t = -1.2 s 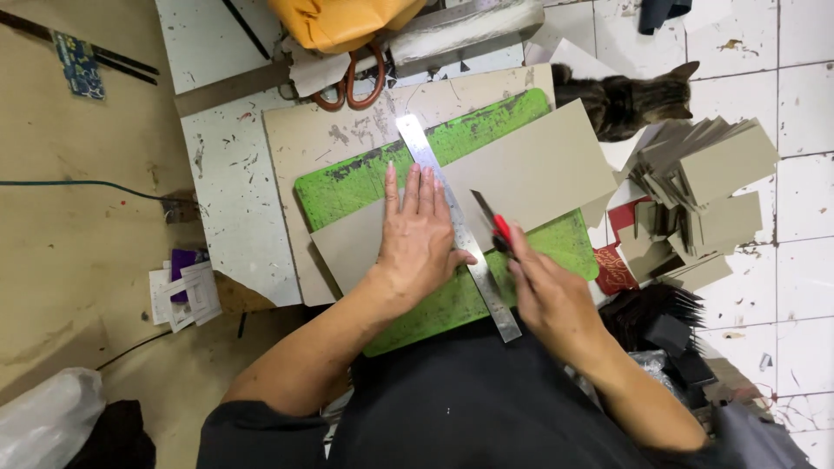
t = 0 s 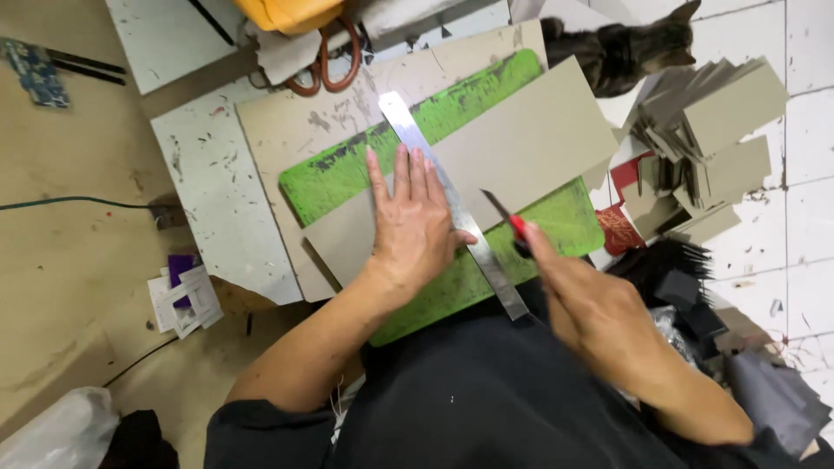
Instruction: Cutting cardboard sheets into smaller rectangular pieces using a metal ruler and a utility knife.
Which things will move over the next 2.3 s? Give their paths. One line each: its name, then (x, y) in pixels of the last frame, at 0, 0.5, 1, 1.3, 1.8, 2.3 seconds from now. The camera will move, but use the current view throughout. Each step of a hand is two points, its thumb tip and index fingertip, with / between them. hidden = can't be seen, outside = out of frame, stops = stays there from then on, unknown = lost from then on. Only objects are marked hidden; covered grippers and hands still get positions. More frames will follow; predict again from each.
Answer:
red and black utility knife: (517, 228) (457, 180) (517, 259) (461, 175) (503, 263) (467, 184)
right hand: (554, 287)/(527, 228) (486, 224)/(456, 171) (552, 310)/(520, 254) (488, 221)/(466, 173) (532, 314)/(509, 260) (498, 233)/(473, 182)

